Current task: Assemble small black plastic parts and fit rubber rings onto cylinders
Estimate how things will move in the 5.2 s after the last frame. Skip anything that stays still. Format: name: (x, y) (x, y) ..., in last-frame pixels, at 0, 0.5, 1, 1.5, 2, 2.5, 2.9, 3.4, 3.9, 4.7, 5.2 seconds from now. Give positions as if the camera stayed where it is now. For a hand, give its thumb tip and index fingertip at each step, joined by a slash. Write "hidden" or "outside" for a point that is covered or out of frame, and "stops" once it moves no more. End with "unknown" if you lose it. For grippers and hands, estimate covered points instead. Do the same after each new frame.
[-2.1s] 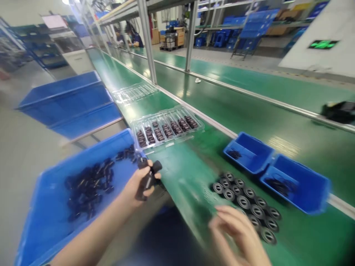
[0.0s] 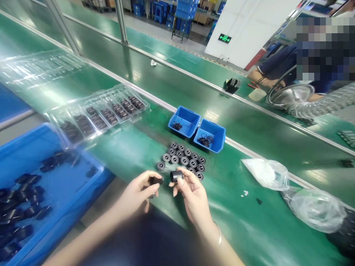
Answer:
cluster of black cylinders: (185, 159) (185, 159) (185, 159) (185, 159) (185, 159) (185, 159) (185, 159) (185, 159) (185, 159) (188, 166) (189, 165)
black plastic cylinder: (176, 177) (170, 167) (170, 167) (170, 167) (170, 167) (170, 167) (170, 167) (170, 167) (170, 167) (175, 168) hidden
black plastic cylinder: (156, 180) (157, 185) (176, 185) (177, 174) (177, 174) (177, 174) (177, 174) (177, 174) (177, 174) (182, 175) (184, 173)
black plastic cylinder: hidden (147, 200) (157, 203) (166, 192) (181, 199) (191, 207) (188, 183) (190, 178) (190, 178) (194, 180) (197, 174)
black plastic cylinder: hidden hidden (147, 215) (150, 220) (160, 221) (163, 212) (165, 206) (172, 197) (201, 194) (202, 185) (204, 177)
left hand: (160, 185)/(161, 177) (153, 180)/(160, 181) (164, 184)/(172, 194) (172, 198)/(172, 189) (177, 189)/(181, 210) (182, 188)/(182, 222) (170, 171)/(178, 191) (162, 167)/(179, 178) unknown
right hand: (180, 180)/(180, 170) (176, 186)/(173, 172) (180, 190)/(179, 180) (185, 191)/(183, 179) (180, 216)/(179, 187) (193, 212)/(190, 196) (191, 191)/(187, 179) (172, 209)/(178, 186) (199, 197)/(198, 187) (193, 190)/(206, 161) (195, 182)/(201, 154)

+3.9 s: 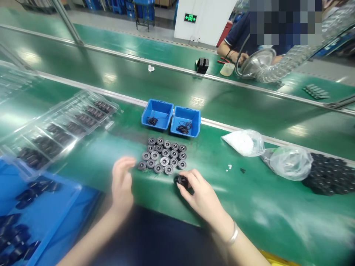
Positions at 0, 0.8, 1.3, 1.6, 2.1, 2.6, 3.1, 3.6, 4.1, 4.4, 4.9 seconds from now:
cluster of black cylinders: (165, 154) (168, 158) (170, 157) (172, 158) (175, 159) (175, 159) (178, 158) (181, 158) (176, 158) stops
black plastic cylinder: (158, 169) (163, 168) (166, 166) (169, 167) hidden hidden hidden hidden hidden hidden hidden
black plastic cylinder: (168, 170) (173, 170) (176, 164) (178, 164) hidden hidden hidden hidden hidden hidden hidden
black plastic cylinder: (182, 182) (182, 172) (184, 164) (185, 164) hidden hidden hidden hidden hidden hidden hidden
right hand: (181, 184)/(179, 176) (175, 180)/(181, 148) (176, 171)/(177, 143) (176, 174)/(175, 143) (185, 178)/(189, 146) (183, 178)/(186, 148) (184, 180)/(187, 145) (195, 171)/(196, 155) (194, 173)/(195, 156) (193, 182)/(198, 158) (194, 177)/(196, 167)

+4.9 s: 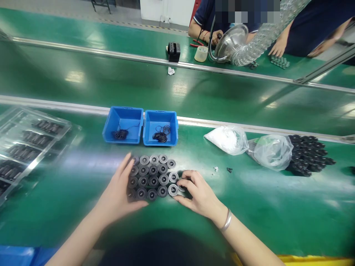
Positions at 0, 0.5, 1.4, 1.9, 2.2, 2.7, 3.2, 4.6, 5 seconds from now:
cluster of black cylinders: (154, 178) (152, 178) (153, 177) (152, 178) (156, 181) (160, 189) (159, 189) (158, 192) (161, 192)
left hand: (145, 197)/(134, 159) (144, 198)/(131, 159) (146, 198)/(133, 157) (139, 206)/(137, 153) (150, 211)/(153, 160) (154, 212)/(159, 169) (144, 217)/(129, 166) (147, 192)/(147, 162) (159, 222)/(148, 176)
right hand: (177, 197)/(178, 184) (187, 187)/(184, 176) (173, 178)/(171, 153) (171, 203)/(168, 158) (163, 208)/(157, 163) (167, 214)/(161, 172) (194, 215)/(198, 171) (188, 194)/(189, 169) (191, 192)/(190, 167)

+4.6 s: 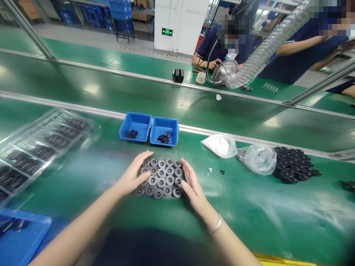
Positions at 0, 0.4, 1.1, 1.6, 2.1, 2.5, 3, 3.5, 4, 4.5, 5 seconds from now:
cluster of black cylinders: (160, 178) (162, 179) (155, 175) (168, 179) (180, 180) (175, 174) stops
bunch of black rubber rings: hidden hidden hidden hidden hidden hidden hidden (166, 138) (164, 129) (151, 144) (144, 147)
left hand: (151, 175)/(152, 154) (159, 203)/(153, 163) (133, 152)/(148, 149) (155, 160)/(163, 155) (164, 164)/(170, 162) (147, 168)/(151, 166) (147, 167)/(151, 166) (147, 168)/(151, 167) (144, 159)/(147, 154) (148, 143)/(152, 142) (147, 145)/(146, 145)
right hand: (183, 181)/(185, 162) (186, 179)/(186, 160) (163, 166)/(157, 156) (169, 180)/(162, 166) (166, 139)/(164, 136) (164, 126)/(168, 128) (168, 130)/(169, 131) (170, 134)/(168, 135) (168, 130)/(164, 129) (154, 139)/(150, 134) (160, 138)/(161, 139)

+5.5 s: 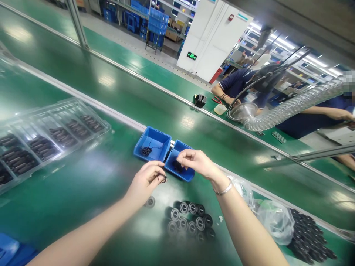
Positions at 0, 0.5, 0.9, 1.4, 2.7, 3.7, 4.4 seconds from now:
cluster of black cylinders: (190, 222) (190, 222) (188, 250) (192, 227) (200, 218) stops
black plastic cylinder: (150, 202) (150, 202) (150, 202) (150, 202) (133, 215) (136, 218) (136, 217)
bunch of black rubber rings: (161, 177) (165, 180) (166, 187) (168, 187) (124, 210) hidden hidden
left hand: (162, 176)/(164, 176) (163, 184)/(165, 183) (165, 187)/(169, 178) (167, 185)/(167, 182) (127, 208)/(135, 208) (118, 248)/(130, 242) (118, 246)/(130, 240)
right hand: (177, 159)/(179, 163) (170, 186)/(170, 187) (176, 235)/(174, 207) (174, 251)/(171, 225) (137, 210)/(138, 213) (136, 212)/(140, 218) (133, 212)/(134, 211)

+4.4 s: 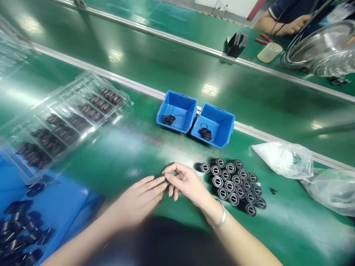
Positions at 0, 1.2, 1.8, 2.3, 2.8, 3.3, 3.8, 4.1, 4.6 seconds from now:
right hand: (165, 175)/(165, 175) (173, 172)/(165, 175) (171, 174)/(165, 174) (175, 172)/(165, 172) (177, 172)/(167, 172) (175, 176)/(167, 171) (176, 175)/(170, 172) (177, 174)/(169, 172) (179, 178)/(171, 172)

